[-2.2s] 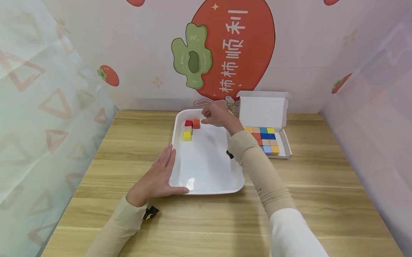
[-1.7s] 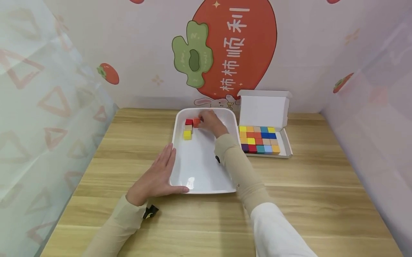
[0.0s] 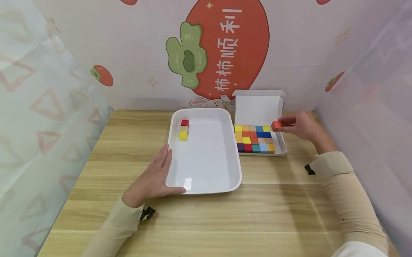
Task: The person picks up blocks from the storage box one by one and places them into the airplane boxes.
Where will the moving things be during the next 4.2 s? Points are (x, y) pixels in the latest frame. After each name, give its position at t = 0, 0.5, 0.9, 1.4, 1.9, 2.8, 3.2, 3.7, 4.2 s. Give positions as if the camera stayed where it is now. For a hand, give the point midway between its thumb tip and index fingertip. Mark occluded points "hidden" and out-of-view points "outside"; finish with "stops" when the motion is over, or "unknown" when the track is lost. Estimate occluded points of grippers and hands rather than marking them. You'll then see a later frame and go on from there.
right hand: (280, 126) (278, 130) (276, 131) (276, 133) (265, 125) (190, 131) (185, 135) (183, 136) (186, 133)

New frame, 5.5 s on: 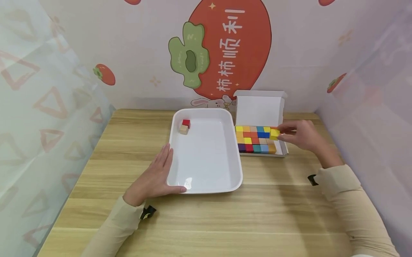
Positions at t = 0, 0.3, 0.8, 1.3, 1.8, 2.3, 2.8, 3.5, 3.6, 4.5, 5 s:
red cube block: (186, 123) (186, 123) (186, 123) (186, 123) (186, 123) (186, 123) (186, 123) (188, 121) (190, 120) (227, 121) (266, 128)
right hand: (279, 134) (284, 135) (281, 137) (279, 139) (254, 128) (207, 120) (192, 122) (189, 123) (191, 121) (229, 121) (270, 129)

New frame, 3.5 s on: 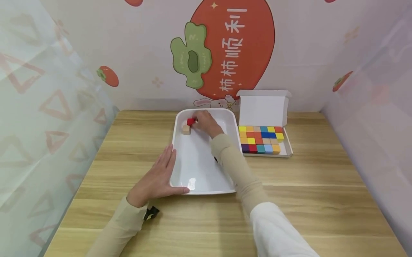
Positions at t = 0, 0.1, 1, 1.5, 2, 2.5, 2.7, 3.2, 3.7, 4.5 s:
red cube block: (191, 122) (193, 121) (230, 121) (269, 128) (284, 138) (283, 142) stops
right hand: (192, 123) (193, 122) (232, 121) (274, 129) (288, 138) (287, 142) (286, 143) (275, 136) (215, 130) (187, 130)

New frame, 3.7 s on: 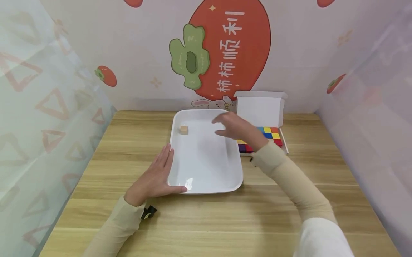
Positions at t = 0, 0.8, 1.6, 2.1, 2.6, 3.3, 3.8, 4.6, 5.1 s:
plain wooden cube block: (184, 130) (184, 129) (193, 121) (229, 128) (273, 135) (282, 149) (280, 150) (282, 146) (282, 146)
right hand: (213, 130) (185, 130) (192, 122) (230, 130) (275, 135) (285, 148) (283, 150) (276, 153) (275, 150)

